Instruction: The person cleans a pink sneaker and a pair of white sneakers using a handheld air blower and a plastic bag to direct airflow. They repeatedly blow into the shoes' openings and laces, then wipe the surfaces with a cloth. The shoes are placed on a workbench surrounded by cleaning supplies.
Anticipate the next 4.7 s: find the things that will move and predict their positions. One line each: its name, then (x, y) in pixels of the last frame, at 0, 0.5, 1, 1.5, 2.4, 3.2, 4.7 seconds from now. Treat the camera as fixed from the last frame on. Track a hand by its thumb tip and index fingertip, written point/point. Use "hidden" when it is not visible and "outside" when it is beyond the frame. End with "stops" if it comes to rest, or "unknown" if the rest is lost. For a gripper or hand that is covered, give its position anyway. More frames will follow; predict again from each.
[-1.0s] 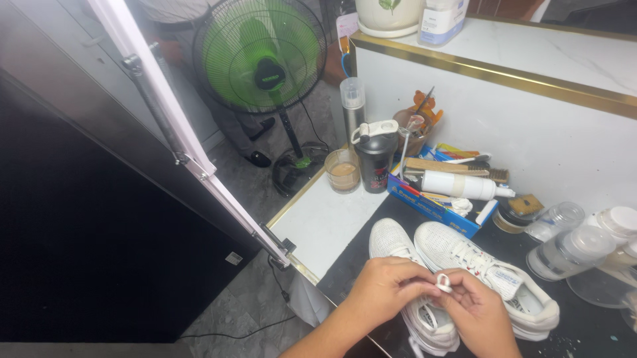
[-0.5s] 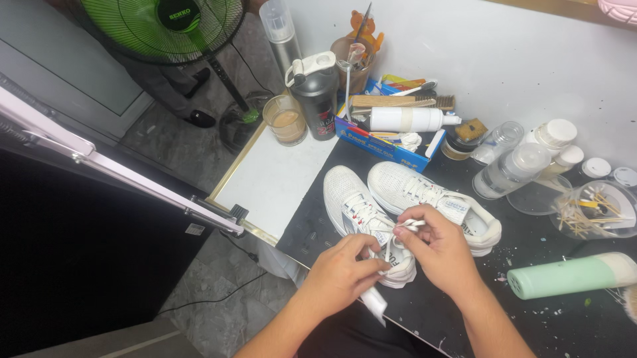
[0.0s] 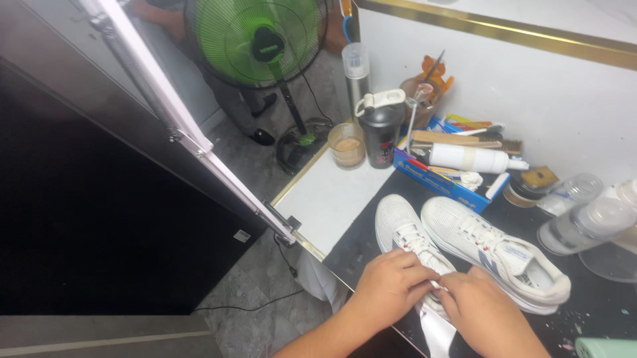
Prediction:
white sneaker with paper tag: (413, 251) (419, 257) (419, 256) (418, 254) (415, 256) (417, 257) (444, 281)
white sneaker without tag: (493, 253) (493, 253) (493, 253) (493, 253) (491, 254) (485, 260) (475, 253)
left hand: (430, 288)/(432, 277) (432, 303)/(441, 297) (426, 303)/(431, 299) (440, 305)/(438, 292) (441, 301)/(452, 247) (435, 281)/(451, 242) (450, 296)/(432, 247)
right hand: (439, 296)/(441, 285) (468, 301)/(465, 276) (436, 327)/(438, 292) (454, 329)/(452, 298) (503, 301)/(553, 277) (491, 310)/(537, 292) (501, 317)/(504, 275)

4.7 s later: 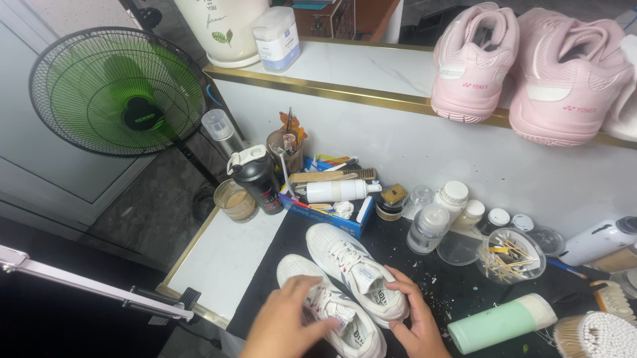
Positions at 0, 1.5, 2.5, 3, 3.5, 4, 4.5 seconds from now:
white sneaker with paper tag: (331, 307) (320, 307) (320, 315) (337, 59) (339, 53) (341, 47) (345, 45)
white sneaker without tag: (356, 271) (343, 266) (345, 263) (400, 67) (398, 49) (397, 31) (399, 52)
left hand: (335, 322)/(318, 276) (287, 228)/(295, 226) (271, 225)/(289, 234) (290, 232)/(293, 248) (299, 234)/(295, 247) (303, 236)/(297, 248) (305, 233)/(299, 245)
right hand: (393, 323)/(387, 284) (365, 322)/(371, 299) (370, 319)/(377, 297) (380, 67)/(398, 54) unknown

